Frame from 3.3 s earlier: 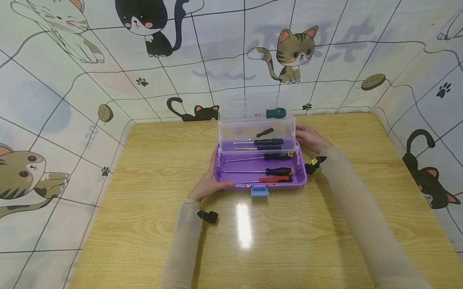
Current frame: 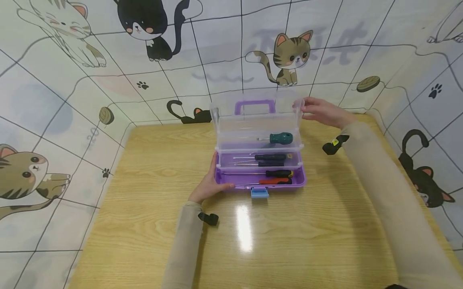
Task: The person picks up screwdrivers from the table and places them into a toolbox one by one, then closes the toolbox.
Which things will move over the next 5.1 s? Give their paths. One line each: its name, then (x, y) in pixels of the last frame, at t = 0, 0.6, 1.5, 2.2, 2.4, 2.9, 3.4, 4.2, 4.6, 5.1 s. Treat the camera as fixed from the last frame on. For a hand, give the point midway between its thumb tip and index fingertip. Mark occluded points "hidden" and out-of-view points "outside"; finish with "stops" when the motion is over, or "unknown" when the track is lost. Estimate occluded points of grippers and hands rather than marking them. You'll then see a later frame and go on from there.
purple toolbox with clear lid: (259, 148) (259, 147) (260, 147) (260, 149) (260, 150) (260, 157) (260, 157) (259, 153) stops
left hand: (226, 168) (226, 165) (217, 109) (219, 115) (219, 118) (222, 134) (221, 146) (224, 153) (224, 150) (224, 143)
right hand: (299, 107) (302, 101) (302, 104) (304, 112) (306, 116) (303, 133) (303, 143) (299, 151) stops

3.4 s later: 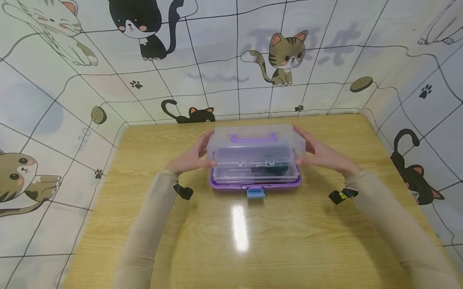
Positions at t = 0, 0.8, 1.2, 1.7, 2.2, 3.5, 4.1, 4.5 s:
right hand: (298, 143) (295, 151) (293, 149) (295, 151) (303, 163) (267, 185) (264, 183) (262, 181)

